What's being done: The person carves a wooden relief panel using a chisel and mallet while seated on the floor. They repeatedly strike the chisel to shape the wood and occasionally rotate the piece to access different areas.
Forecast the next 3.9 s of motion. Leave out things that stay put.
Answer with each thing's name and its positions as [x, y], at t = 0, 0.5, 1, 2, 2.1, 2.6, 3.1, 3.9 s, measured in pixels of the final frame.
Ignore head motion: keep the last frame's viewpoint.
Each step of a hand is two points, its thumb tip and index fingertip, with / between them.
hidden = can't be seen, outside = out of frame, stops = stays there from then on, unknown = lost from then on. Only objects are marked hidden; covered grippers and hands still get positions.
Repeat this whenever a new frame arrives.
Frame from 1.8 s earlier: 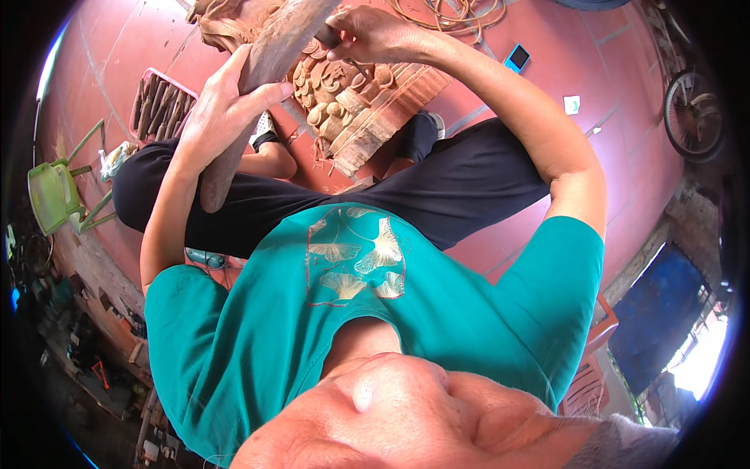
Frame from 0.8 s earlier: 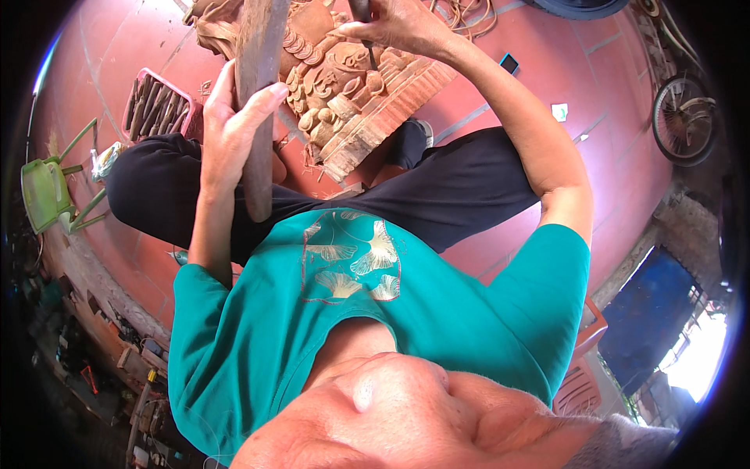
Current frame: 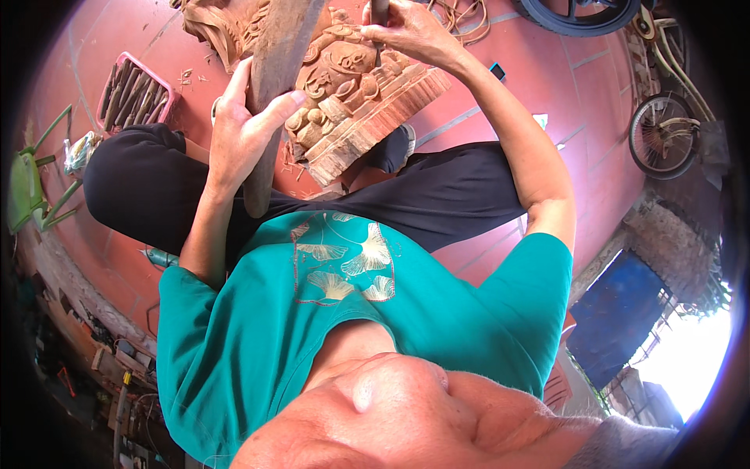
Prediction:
wooden club mallet: [271, 84] [275, 87] [276, 84] [283, 84] [280, 80] [269, 74] [287, 89] [293, 88]
carving chisel: [380, 21] [390, 18] [378, 20] [364, 29] [363, 30] [354, 33] [388, 11] [370, 28]
left hand: [299, 93]/[283, 66] [302, 96]/[285, 66] [302, 92]/[281, 66] [310, 95]/[288, 61] [311, 93]/[286, 57] [297, 86]/[269, 48] [311, 102]/[290, 65] [320, 100]/[296, 67]
right hand: [355, 28]/[369, 20] [373, 28]/[375, 17] [358, 35]/[372, 22] [345, 49]/[360, 33] [344, 52]/[357, 34] [336, 52]/[358, 38] [371, 17]/[381, 18] [348, 40]/[364, 27]

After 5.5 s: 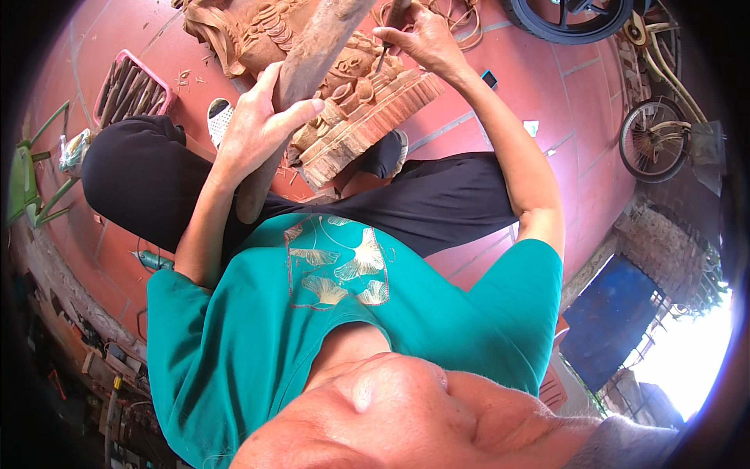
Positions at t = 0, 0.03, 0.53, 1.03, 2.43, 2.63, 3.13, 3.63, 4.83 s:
wooden club mallet: [293, 91] [293, 92] [292, 86] [262, 78] [271, 62] [265, 60] [264, 61] [269, 67] [249, 69]
carving chisel: [393, 26] [392, 26] [385, 22] [383, 21] [367, 26] [367, 29] [360, 33] [354, 36] [345, 42]
left hand: [319, 104]/[296, 70] [319, 103]/[296, 70] [319, 97]/[298, 63] [299, 82]/[288, 52] [320, 62]/[304, 29] [311, 52]/[300, 25] [309, 56]/[295, 27] [303, 70]/[280, 40] [292, 62]/[279, 24]
right hand: [373, 29]/[392, 13] [372, 29]/[391, 12] [369, 31]/[387, 17] [363, 37]/[376, 19] [351, 40]/[369, 28] [349, 43]/[367, 29] [345, 47]/[361, 30] [341, 51]/[351, 31] [339, 55]/[342, 37]

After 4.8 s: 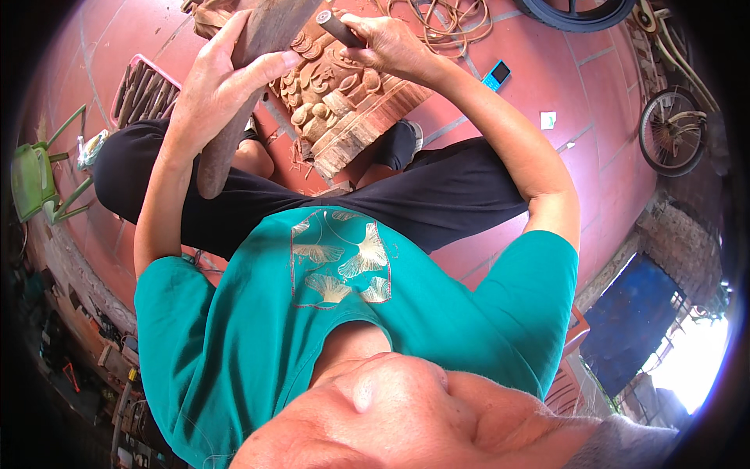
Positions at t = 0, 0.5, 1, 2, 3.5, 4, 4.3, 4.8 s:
wooden club mallet: [250, 66] [247, 65] [264, 73] [251, 70] [270, 78] [279, 73] stops
carving chisel: [349, 38] [343, 39] [373, 23] [356, 38] [358, 43] [371, 31] stops
left hand: [290, 56]/[278, 22] [286, 60]/[268, 43] [300, 73]/[283, 39] [290, 67]/[274, 31] [295, 84]/[279, 51] [310, 82]/[291, 41] [311, 77]/[290, 35] [313, 76]/[291, 39]
right hand: [344, 51]/[346, 33] [344, 52]/[345, 37] [365, 36]/[373, 24] [353, 55]/[356, 37] [356, 56]/[360, 42] [365, 43]/[368, 31] stops

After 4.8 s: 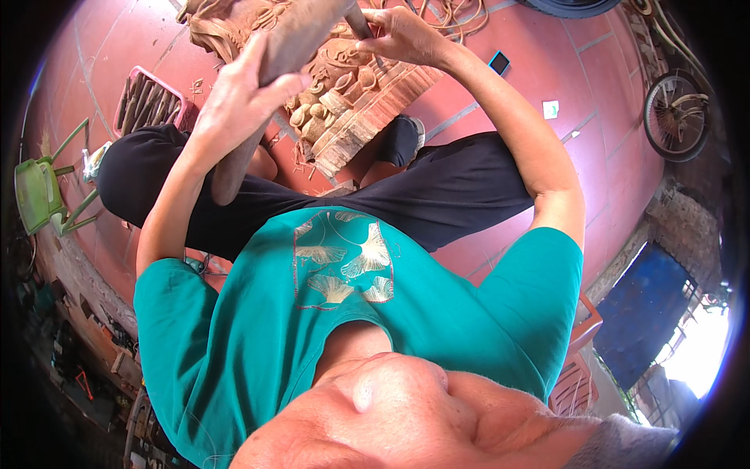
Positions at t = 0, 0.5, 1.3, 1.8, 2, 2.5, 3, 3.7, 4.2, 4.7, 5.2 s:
wooden club mallet: [272, 73] [272, 70] [266, 65] [274, 65] [266, 55] [274, 65] [278, 69] [271, 63] [283, 68] [288, 69] [272, 65]
carving chisel: [361, 28] [367, 26] [378, 19] [372, 22] [373, 20] [397, 14] [388, 20] [391, 21] [383, 25] stops
left hand: [304, 77]/[282, 43] [305, 74]/[288, 46] [303, 59]/[292, 25] [312, 67]/[292, 36] [308, 52]/[288, 26] [313, 69]/[294, 37] [319, 74]/[296, 43] [314, 62]/[301, 25] [323, 69]/[299, 31] [326, 69]/[299, 44] [316, 68]/[298, 37]
right hand: [358, 45]/[359, 32] [358, 41]/[361, 28] [371, 33]/[375, 25] [362, 37]/[356, 20] [364, 35]/[357, 15] [384, 20]/[387, 14] [374, 32]/[379, 26] [381, 34]/[383, 26] [373, 39]/[375, 28] [371, 38]/[374, 28] [372, 46]/[375, 34]

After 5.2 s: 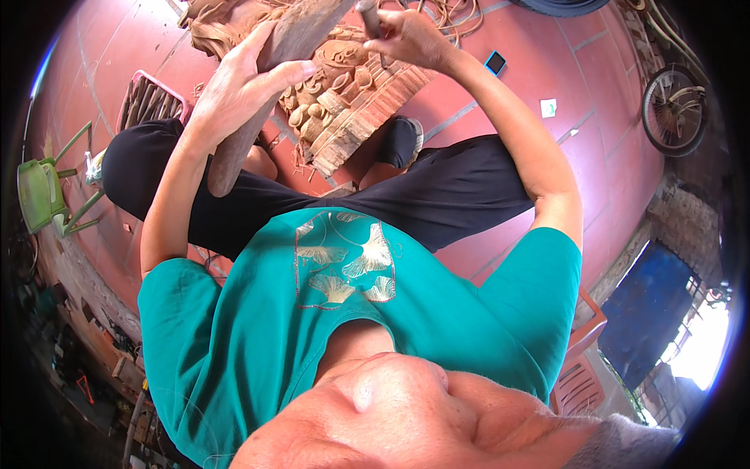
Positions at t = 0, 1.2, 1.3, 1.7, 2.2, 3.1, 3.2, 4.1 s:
wooden club mallet: [268, 63] [259, 69] [266, 70] [264, 66] [260, 68] [259, 73] stops
carving chisel: [374, 29] [372, 28] [370, 29] [368, 27] [355, 39] [351, 43] stops
left hand: [310, 64]/[294, 37] [300, 68]/[285, 32] [305, 76]/[287, 40] [308, 73]/[284, 42] [301, 71]/[281, 36] [301, 74]/[281, 38] [301, 75]/[280, 38] [296, 82]/[274, 45]
right hand: [366, 46]/[369, 35] [362, 45]/[367, 32] [361, 46]/[368, 33] [362, 46]/[367, 33] [350, 57]/[356, 42] [348, 59]/[353, 49] stops

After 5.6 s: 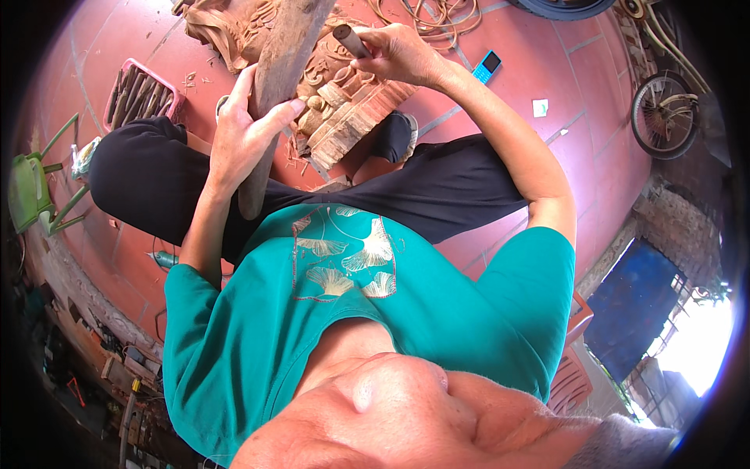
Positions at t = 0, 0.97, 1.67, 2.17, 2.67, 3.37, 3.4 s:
wooden club mallet: [274, 84] [285, 104] [292, 98] [291, 97] [290, 87] [286, 71] [291, 75]
carving chisel: [357, 48] [355, 54] [365, 44] [366, 41] [378, 28] stops
left hand: [296, 102]/[282, 71] [310, 122]/[289, 90] [315, 112]/[295, 80] [316, 113]/[294, 75] [316, 105]/[297, 74] [317, 88]/[298, 65] [318, 91]/[300, 67]
right hand: [355, 63]/[362, 51] [352, 70]/[358, 58] [361, 58]/[358, 38] [360, 56]/[365, 41] [371, 43]/[374, 31] [366, 47]/[377, 36] [366, 47]/[378, 36]

